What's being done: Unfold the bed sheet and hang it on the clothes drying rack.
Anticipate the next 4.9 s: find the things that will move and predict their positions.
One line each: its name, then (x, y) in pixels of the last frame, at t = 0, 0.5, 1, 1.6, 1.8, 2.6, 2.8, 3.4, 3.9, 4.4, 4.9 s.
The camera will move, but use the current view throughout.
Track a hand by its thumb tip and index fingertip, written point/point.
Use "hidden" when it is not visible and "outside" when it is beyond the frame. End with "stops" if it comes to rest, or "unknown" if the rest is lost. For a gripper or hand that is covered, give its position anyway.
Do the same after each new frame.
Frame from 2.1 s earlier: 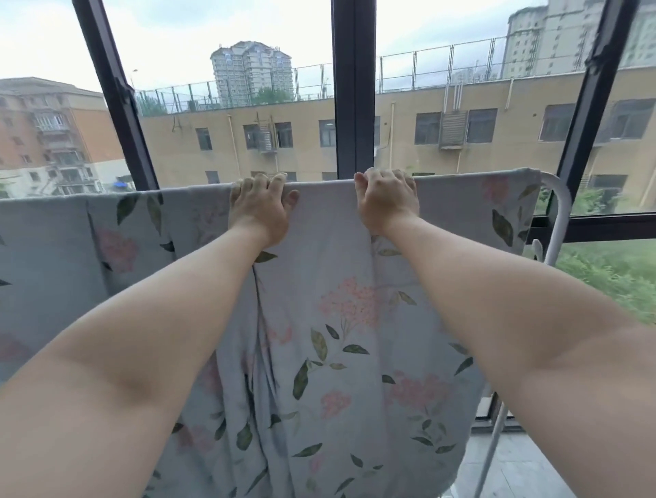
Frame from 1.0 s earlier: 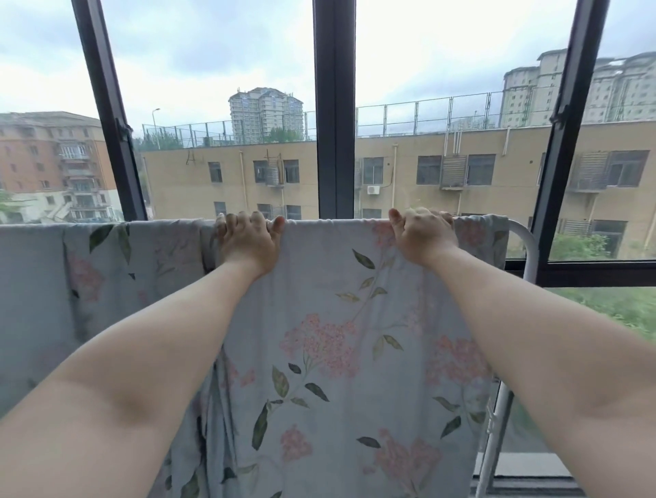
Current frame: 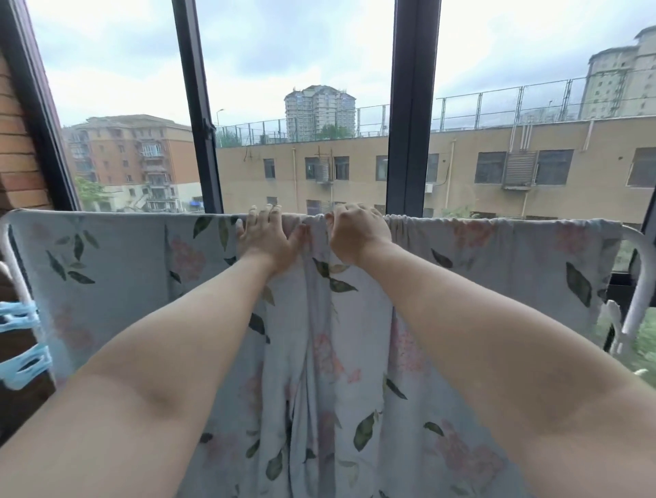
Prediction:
floral bed sheet: (318, 359) (285, 352) (285, 354) (287, 353) (286, 356) (285, 361) (284, 357) (263, 353) (268, 360) (246, 346) (188, 337)
left hand: (302, 221)/(275, 210) (248, 217)/(247, 216) (217, 213)/(219, 220) (212, 215)/(213, 220) (210, 215)/(211, 221) (206, 215)/(207, 222) (211, 215)/(207, 220) (237, 219)/(237, 223) (235, 228)/(238, 212) (168, 219)/(177, 208) (111, 220)/(119, 204)
right hand: (336, 214)/(340, 217) (310, 213)/(321, 225) (368, 210)/(379, 227) (336, 206)/(346, 213) (324, 221)/(323, 221) (371, 211)/(391, 228) (349, 214)/(366, 224) (351, 215)/(371, 228) (310, 216)/(344, 223) (238, 207)/(270, 212) (135, 207)/(169, 214)

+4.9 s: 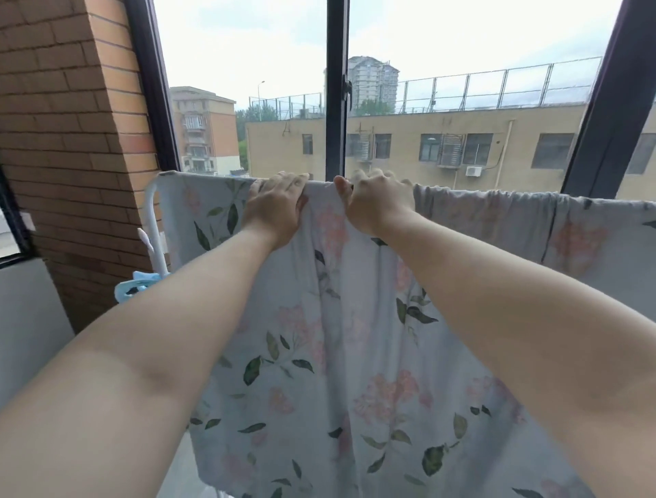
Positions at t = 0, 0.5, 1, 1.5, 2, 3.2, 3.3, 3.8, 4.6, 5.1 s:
floral bed sheet: (395, 344) (297, 338) (331, 323) (283, 327) (209, 330) (145, 376) (145, 376) (147, 382) (146, 371) (174, 367)
left hand: (300, 193)/(303, 174) (217, 245)/(214, 216) (198, 293)/(192, 272) (177, 279)/(174, 261) (165, 286)/(174, 266) (135, 258)/(148, 267) (133, 258)/(151, 266) (144, 258)/(150, 241) (158, 249)/(168, 248) (166, 261)/(177, 257)
right hand: (342, 179)/(363, 189) (268, 219)/(284, 184) (259, 301)/(273, 278) (232, 323)/(247, 306) (179, 350)/(199, 344) (155, 293)/(183, 326) (154, 294)/(177, 328) (143, 295)/(159, 326) (149, 309)/(162, 308) (178, 314)/(198, 308)

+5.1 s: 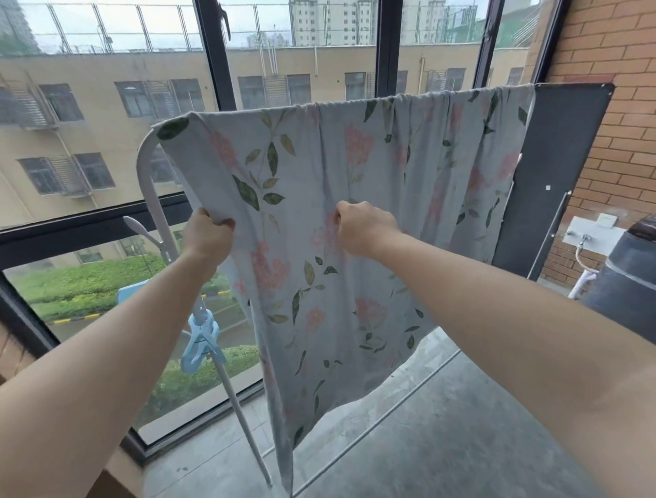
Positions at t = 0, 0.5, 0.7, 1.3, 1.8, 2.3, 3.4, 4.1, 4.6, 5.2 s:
floral bed sheet: (359, 267) (366, 267) (369, 235) (375, 227) (365, 233) (342, 245) (325, 363) (326, 398) (318, 402) (309, 401)
left hand: (231, 221)/(223, 218) (250, 223)/(254, 219) (274, 223)/(272, 211) (259, 223)/(250, 225) (246, 250)/(226, 253) (276, 321)/(274, 326) (283, 407)/(277, 413) (285, 427)/(286, 429) (283, 454)/(284, 463) (272, 466)/(269, 478)
right hand: (353, 221)/(343, 219) (312, 233)/(325, 237) (278, 278)/(301, 265) (351, 254)/(351, 240) (345, 277)/(342, 260) (334, 330)/(335, 326) (299, 469)/(301, 472) (323, 460)/(324, 464) (317, 469)/(314, 466) (302, 467)/(309, 473)

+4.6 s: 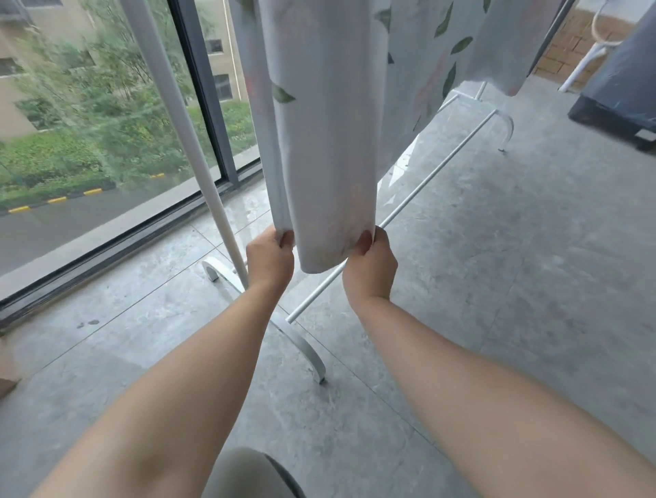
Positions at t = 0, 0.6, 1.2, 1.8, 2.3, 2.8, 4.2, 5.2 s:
floral bed sheet: (359, 103) (339, 99) (352, 97) (341, 108) (332, 116) (321, 126) outside hidden
left hand: (284, 234)/(290, 247) (265, 258)/(265, 276) (274, 246)/(267, 271) (294, 266)/(281, 283) (265, 273)/(272, 274) (251, 280)/(262, 278) (258, 291)/(261, 283) unknown
right hand: (369, 233)/(358, 233) (338, 234)/(352, 243) (329, 255)/(337, 253) (301, 283)/(291, 269) (310, 246)/(312, 244) (324, 236)/(311, 238) (347, 201)/(332, 207) unknown

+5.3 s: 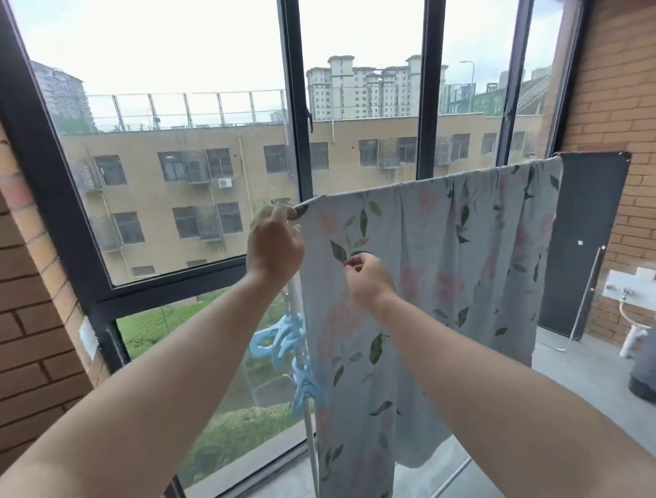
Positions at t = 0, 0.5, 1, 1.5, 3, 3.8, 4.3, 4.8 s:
floral bed sheet: (430, 287) (405, 308) (425, 283) (420, 278) (457, 263) (473, 255) (482, 255) (474, 243)
left hand: (292, 226)/(291, 216) (316, 210)/(310, 197) (328, 198)/(323, 198) (328, 199)/(316, 205) (391, 180)/(375, 197) (444, 176)/(428, 188) (436, 171)/(420, 187) (483, 244)/(476, 233)
right hand: (351, 264)/(346, 265) (379, 233)/(374, 231) (360, 185)/(354, 186) (353, 186)/(348, 198) (439, 171)/(430, 183) (464, 165)/(456, 178) (481, 162)/(475, 176) (489, 211)/(483, 203)

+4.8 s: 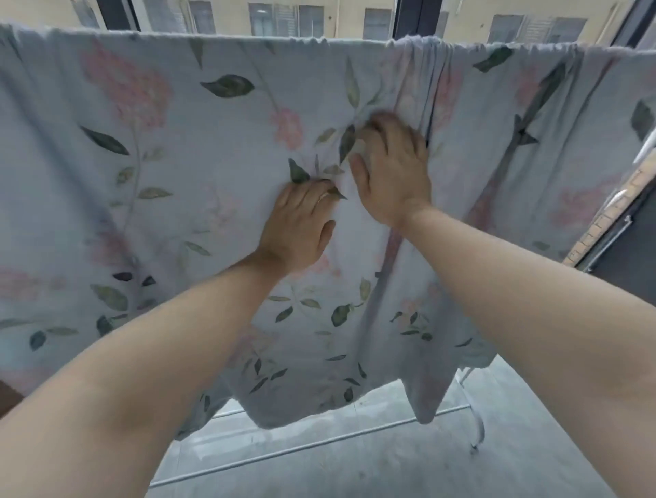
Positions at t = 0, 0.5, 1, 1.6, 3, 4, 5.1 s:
floral bed sheet: (308, 216) (348, 246) (478, 235) (514, 248) (491, 236) (488, 287) (444, 337)
left hand: (329, 221)/(333, 197) (354, 351)/(354, 341) (549, 304)/(543, 302) (580, 283)/(576, 289) (515, 257)/(504, 266) (533, 324)/(535, 329) (476, 363)/(478, 367)
right hand: (359, 156)/(367, 135) (404, 316)/(399, 306) (621, 293)/(599, 284) (650, 266)/(631, 267) (503, 233)/(495, 242) (499, 287)/(503, 281) (455, 337)/(455, 339)

